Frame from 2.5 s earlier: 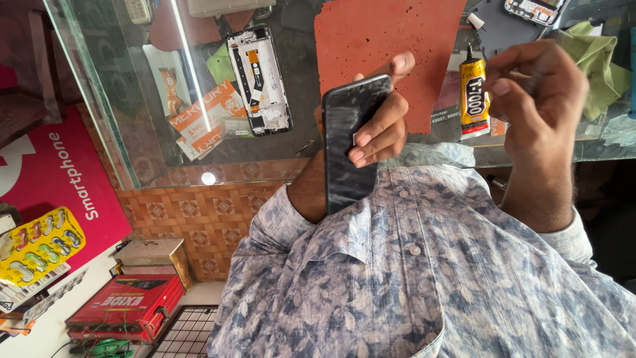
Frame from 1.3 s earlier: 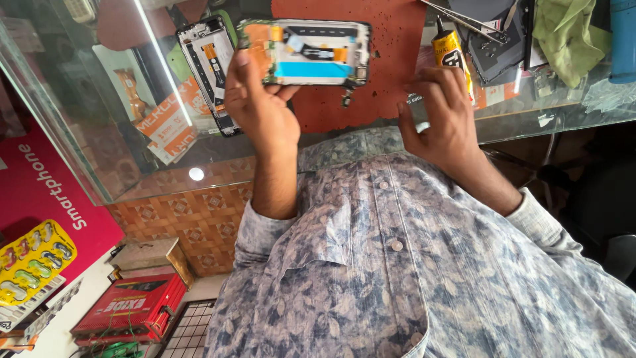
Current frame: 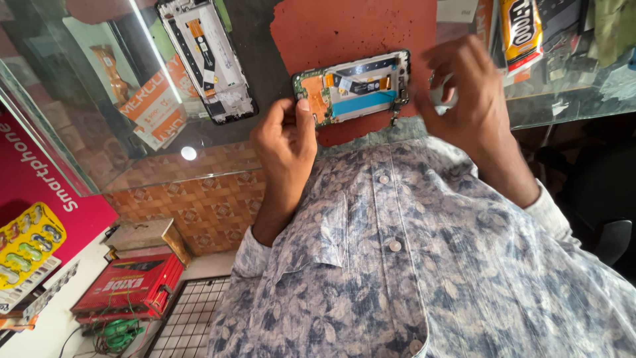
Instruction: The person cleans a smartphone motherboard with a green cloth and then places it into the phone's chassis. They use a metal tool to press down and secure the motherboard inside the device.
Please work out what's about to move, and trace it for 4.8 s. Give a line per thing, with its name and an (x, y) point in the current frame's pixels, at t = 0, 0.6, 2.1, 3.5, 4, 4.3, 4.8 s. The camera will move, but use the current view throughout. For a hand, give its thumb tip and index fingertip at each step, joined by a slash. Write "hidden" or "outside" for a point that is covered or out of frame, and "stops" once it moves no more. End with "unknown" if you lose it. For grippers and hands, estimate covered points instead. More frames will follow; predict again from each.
black smartphone chassis with blue strip and motherboard: (352, 88) (366, 94) (374, 105) stops
left hand: (305, 102)/(305, 106) (322, 99)/(308, 88) (336, 82)/(335, 78) (349, 81)/(337, 84) (334, 82)/(331, 78) (338, 82)/(333, 82) (342, 79)/(333, 84)
right hand: (416, 88)/(427, 61) (411, 108)/(423, 103) (398, 62)/(404, 63) (407, 75)/(414, 75) (402, 74)/(406, 72) stops

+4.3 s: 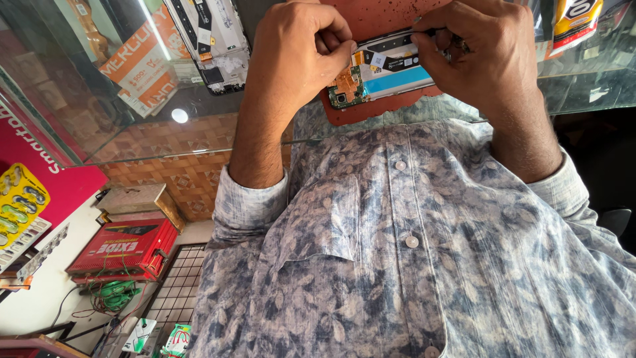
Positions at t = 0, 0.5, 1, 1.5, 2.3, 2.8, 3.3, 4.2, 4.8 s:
left hand: (349, 40)/(344, 41) (354, 37)/(343, 42) (348, 40)/(348, 38) (354, 45)/(346, 45) (354, 42)/(347, 44) (370, 36)/(364, 41) (372, 34)/(365, 40) (395, 36)/(375, 30) (413, 29)/(394, 30)
right hand: (421, 34)/(429, 31) (425, 34)/(430, 34) (427, 31)/(433, 29) (425, 23)/(429, 21) (439, 33)/(439, 34) (437, 36)/(442, 38) (442, 44)/(448, 41) (437, 42)/(440, 34) (445, 31)/(453, 24)

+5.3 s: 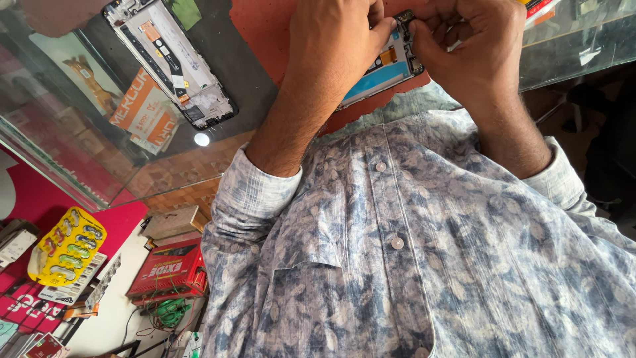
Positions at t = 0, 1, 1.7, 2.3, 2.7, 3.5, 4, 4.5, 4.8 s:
black smartphone chassis with blue strip and motherboard: (378, 68) (359, 67) (364, 67) (375, 60) (376, 61) (368, 68) (368, 72) (373, 68) (379, 64)
right hand: (421, 24)/(423, 15) (418, 24)/(417, 20) (429, 18)/(415, 11) (430, 17)/outside (426, 22)/(417, 8) (404, 39)/(396, 30) (372, 45)/(366, 38) (398, 37)/(389, 31) (407, 88)/(400, 11)

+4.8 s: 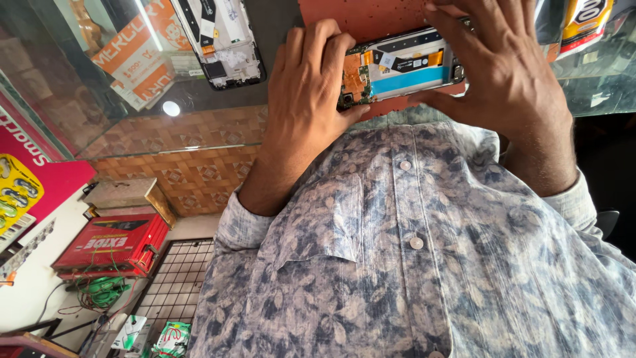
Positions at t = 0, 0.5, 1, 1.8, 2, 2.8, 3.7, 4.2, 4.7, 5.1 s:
black smartphone chassis with blue strip and motherboard: (399, 67) (393, 67) (398, 95) (412, 95) (414, 97) (412, 98) (412, 95) (414, 96) (419, 102) (416, 97)
left hand: (365, 108)/(348, 40) (378, 63)/(368, 42) (389, 90)/(377, 67) (407, 102)/(394, 74) (409, 106)/(396, 81) (409, 106)/(392, 78) (409, 94)/(395, 71) (407, 98)/(396, 70) (413, 106)/(406, 78) (408, 100)/(397, 75)
right hand: (420, 96)/(435, 19) (403, 95)/(415, 21) (423, 68)/(425, 65) (423, 78)/(427, 70) (425, 83)/(432, 75) (428, 78)/(443, 75) (425, 68)/(446, 71) (430, 67)/(450, 68) (420, 93)/(448, 79) (416, 77)/(444, 72)

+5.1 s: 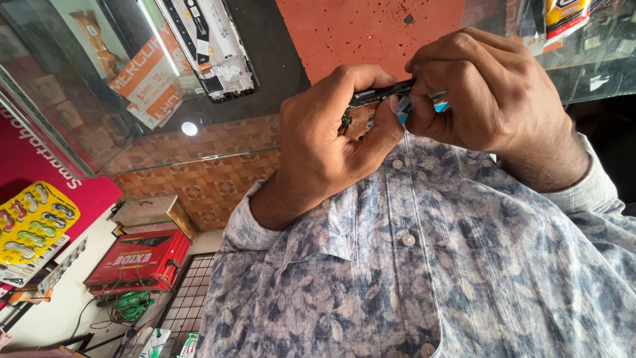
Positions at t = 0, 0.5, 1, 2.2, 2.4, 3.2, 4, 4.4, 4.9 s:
black smartphone chassis with blue strip and motherboard: (405, 99) (409, 105) (415, 107) (383, 81) (374, 53) (410, 62) (419, 63) (419, 75) (415, 76)
left hand: (398, 103)/(384, 81) (404, 107)/(387, 89) (397, 106)/(383, 87) (326, 92)/(311, 78) (313, 71)/(302, 60) (393, 37)/(391, 23) (398, 56)/(386, 47) (384, 75)/(372, 61) (389, 73)/(378, 50)
right hand: (405, 80)/(429, 73) (404, 97)/(434, 80) (421, 104)/(428, 81) (473, 36)/outside (460, 16)/outside (426, 31)/outside (423, 55)/(428, 26) (445, 60)/(444, 40) (429, 60)/(440, 34)

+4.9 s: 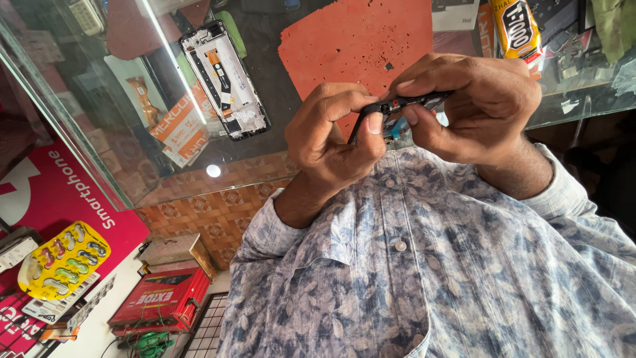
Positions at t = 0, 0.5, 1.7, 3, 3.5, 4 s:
black smartphone chassis with blue strip and motherboard: (397, 115) (405, 103) (397, 97) (390, 99) (394, 107) (397, 109)
left hand: (376, 115)/(365, 98) (383, 102)/(379, 83) (388, 87)/(382, 57) (382, 88)/(386, 71) (387, 92)/(384, 66) (387, 93)/(383, 75)
right hand: (407, 102)/(412, 82) (420, 84)/(425, 62) (400, 56)/(410, 57) (411, 53)/(418, 57) (418, 63)/(422, 67) (429, 64)/(435, 55)

